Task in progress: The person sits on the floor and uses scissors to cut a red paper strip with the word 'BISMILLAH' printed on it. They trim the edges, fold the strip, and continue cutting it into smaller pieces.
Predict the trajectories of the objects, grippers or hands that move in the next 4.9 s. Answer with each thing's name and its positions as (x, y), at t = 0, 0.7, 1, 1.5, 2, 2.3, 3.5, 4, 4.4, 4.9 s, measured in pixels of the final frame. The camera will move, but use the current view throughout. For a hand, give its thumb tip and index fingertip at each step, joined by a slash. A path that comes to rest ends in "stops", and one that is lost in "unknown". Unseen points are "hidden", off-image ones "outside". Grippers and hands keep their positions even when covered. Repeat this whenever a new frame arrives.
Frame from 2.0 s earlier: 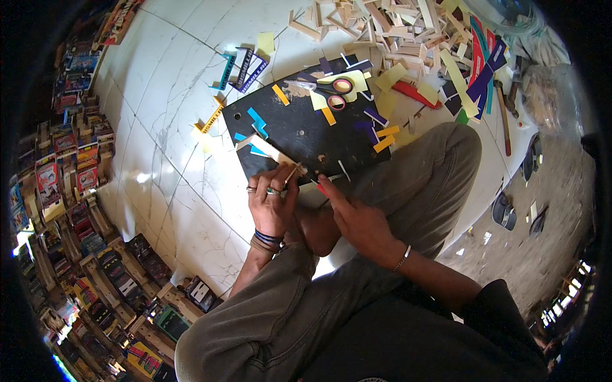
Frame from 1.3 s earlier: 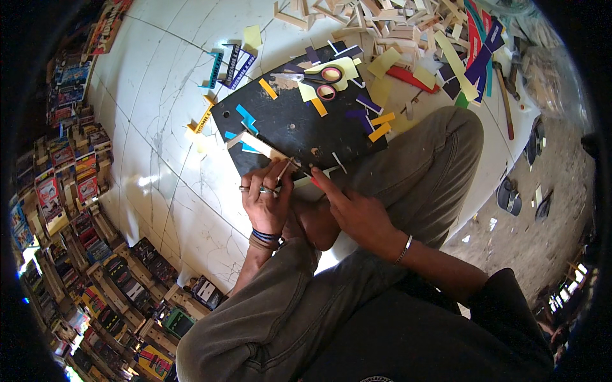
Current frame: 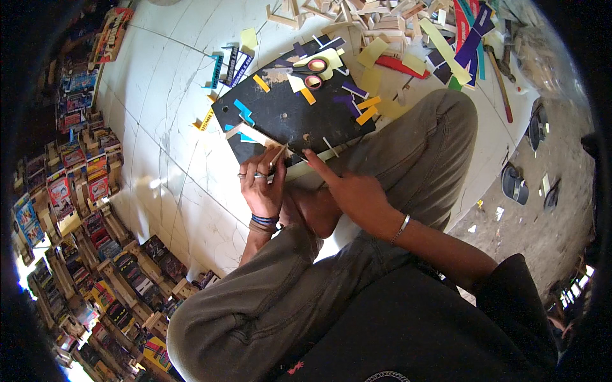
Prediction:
U-shaped wooden frame: (259, 137) (260, 135) (260, 136) (260, 136) (261, 141) (285, 145) (293, 153) (293, 157) stops
red utility knife: (313, 164) (311, 166) (311, 166) (310, 166) (318, 158) (325, 141) (303, 147) (300, 156) (298, 154) (292, 150)
left hand: (278, 161)/(274, 147) (280, 161)/(276, 149) (281, 162)/(278, 148) (280, 162)/(279, 149) (279, 164)/(276, 151) (306, 173)/(305, 158) (270, 150)/(263, 144) (271, 153)/(265, 147) stops
right hand: (337, 188)/(312, 151) (328, 188)/(312, 152) (327, 189)/(314, 152) (327, 190)/(310, 152) (339, 182)/(318, 147) (335, 161)/(327, 124) (320, 167)/(306, 133) (317, 176)/(301, 143) (320, 177)/(297, 143) (328, 174)/(293, 143)

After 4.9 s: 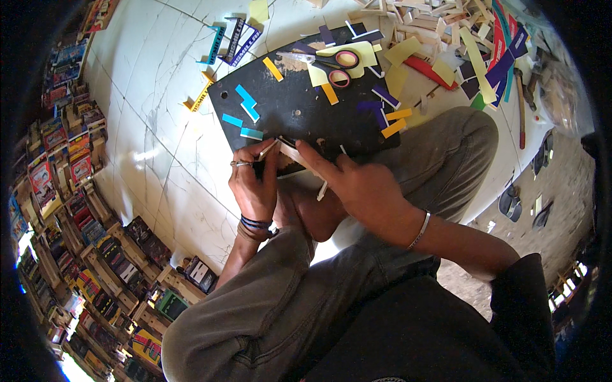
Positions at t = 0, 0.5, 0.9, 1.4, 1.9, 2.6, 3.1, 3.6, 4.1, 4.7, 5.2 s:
U-shaped wooden frame: (299, 159) (303, 160) (303, 154) (304, 153) (298, 157) (279, 143) (277, 129) (283, 141) (283, 131) (279, 135) (268, 145)
red utility knife: (300, 151) (310, 156) (314, 156) (305, 157) (335, 144) (307, 119) (319, 120) stops
purple printed strip: (507, 60) (507, 60) (507, 60) (507, 60) (507, 60) (507, 60) (520, 53) (514, 51) (517, 56) (529, 58) (101, 292)
left hand: (273, 151)/(268, 147) (273, 146)/(267, 143) (274, 143)/(268, 140) (277, 144)/(270, 140) (270, 148)/(265, 142) (250, 146)/(241, 134) (252, 141)/(238, 132) (259, 151)/(248, 143) (275, 154)/(261, 138) (280, 159)/(258, 133) (264, 196)/(265, 141)
right hand: (337, 180)/(304, 144) (340, 181)/(309, 145) (336, 177)/(317, 138) (334, 172)/(308, 137) (351, 155)/(336, 122) (317, 130)/(308, 103) (490, 70)/(491, 71) (485, 65)/(497, 83) (497, 72)/(500, 77) (510, 69)/(507, 69) (320, 195)/(311, 146)

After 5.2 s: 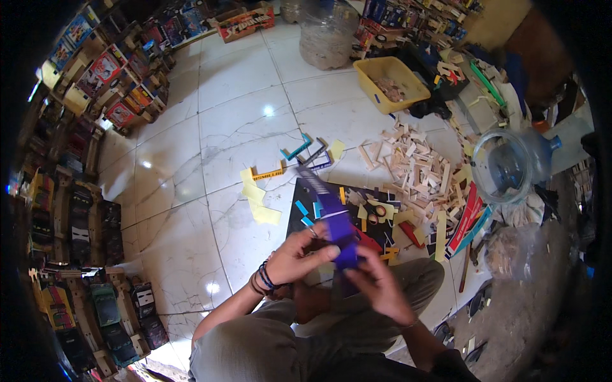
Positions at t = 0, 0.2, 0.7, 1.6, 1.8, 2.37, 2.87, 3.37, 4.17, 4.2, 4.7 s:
purple printed strip: (334, 218) (295, 245) (493, 196) (474, 239) stops
long pale yellow strip: (441, 235) (441, 235) (441, 235) (439, 224) (443, 227) (459, 239) stops
red BISMILLAH paper strip: (467, 212) (467, 212) (467, 212) (467, 212) (467, 212) (467, 212) (467, 212) (471, 217) (296, 209) (287, 209) (306, 229)
left hand: (336, 252)/(342, 228) (300, 224)/(305, 212) (265, 214)/(267, 203) (322, 306)/(326, 298) (323, 308)/(329, 298) (326, 309)/(335, 295) (315, 302)/(323, 286) (317, 306)/(326, 284) (303, 222)/(306, 207) (294, 218)/(299, 206) (304, 246)/(310, 231)
right hand: (345, 273)/(351, 245) (330, 297)/(326, 275) (463, 230)/(460, 227) (433, 241)/(431, 234) (440, 239)/(439, 236) (458, 226)/(464, 223) (455, 248)/(458, 247) (454, 252)/(457, 253) (325, 282)/(327, 272) (327, 283)/(329, 272) (380, 216)/(386, 211)

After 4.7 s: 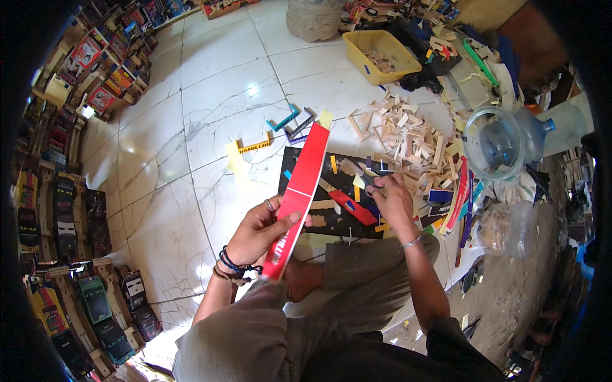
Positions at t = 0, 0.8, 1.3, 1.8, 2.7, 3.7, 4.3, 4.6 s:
black-handled scissors: (373, 178) (349, 269) (349, 272) (353, 274) (355, 272) (352, 269) stops
red BISMILLAH paper strip: (298, 196) (321, 222) (327, 242) (325, 245) (324, 245) (320, 247) (317, 253) (317, 255)
left hand: (296, 217)/(301, 202) (317, 244)/(316, 228) (326, 257)/(329, 249) (327, 256)/(331, 251) (327, 256)/(331, 251) (326, 257)/(326, 255) (324, 252)/(322, 259) (326, 252)/(322, 262)
right hand: (372, 186)/(378, 181) (342, 299)/(340, 284) (340, 301)/(337, 273) (343, 303)/(340, 277) (347, 300)/(341, 270) (349, 293)/(346, 286) (343, 293)/(350, 288) (340, 294)/(349, 288)

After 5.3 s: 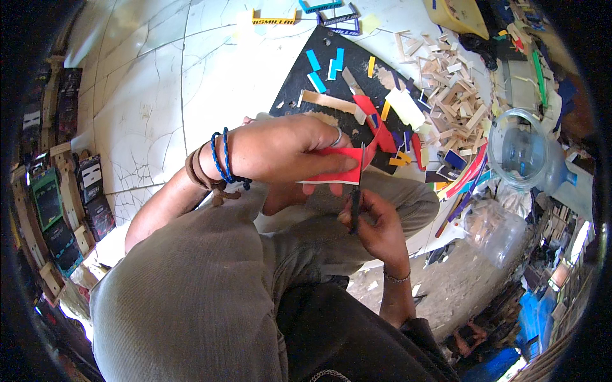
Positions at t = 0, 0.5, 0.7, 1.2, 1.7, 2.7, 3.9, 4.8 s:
black-handled scissors: (358, 194) (404, 150) (403, 136) (400, 132) (402, 130) (401, 110) (332, 134) (337, 132)
red BISMILLAH paper strip: (338, 165) (321, 122) (313, 113) (297, 107) (293, 95) (277, 61) (259, 61) (262, 61)
pale yellow backing paper: (405, 109) (405, 109) (405, 109) (403, 107) (413, 114) (443, 130) hidden hidden
left hand: (350, 167)/(332, 177) (338, 126)/(346, 120) (328, 84)/(337, 66) (277, 47)/(291, 42) (262, 40)/(284, 35) (325, 88)/(325, 59) (337, 86)/(326, 51) (343, 93)/(329, 56)
right hand: (340, 215)/(347, 215) (382, 162)/(390, 154) (402, 146)/(416, 151) (393, 138)/(402, 135) (399, 139)/(409, 140) (370, 114)/(391, 102) (304, 154)/(314, 136) (308, 156)/(318, 137)

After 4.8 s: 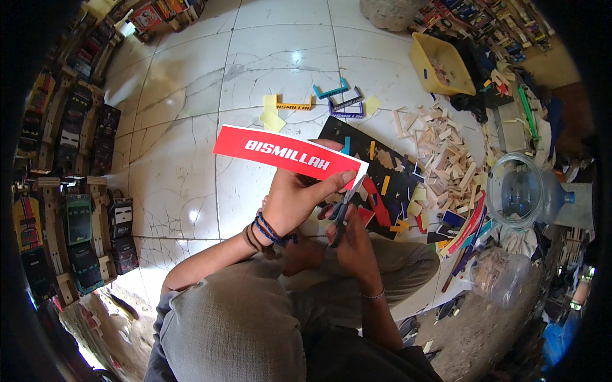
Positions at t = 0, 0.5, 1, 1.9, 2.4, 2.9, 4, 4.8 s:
black-handled scissors: (344, 207) (343, 206) (343, 205) (344, 205) (345, 205) (346, 205) (349, 212) (403, 195)
red BISMILLAH paper strip: (289, 154) (289, 155) (289, 155) (291, 156) (290, 157) (292, 159) (322, 134) (341, 157)
left hand: (346, 180)/(337, 149) (345, 176)/(337, 148) (347, 176)/(339, 148) (344, 177)/(340, 154) (345, 179)/(342, 156) (346, 180)/(342, 156) (342, 180)/(344, 168) (342, 201)/(320, 130)
right hand: (322, 227)/(329, 212) (322, 228)/(328, 215) (323, 228)/(325, 217) (322, 224)/(327, 216) (324, 223)/(328, 214) (327, 221)/(330, 208) (332, 235)/(337, 216) (401, 203)/(407, 201)

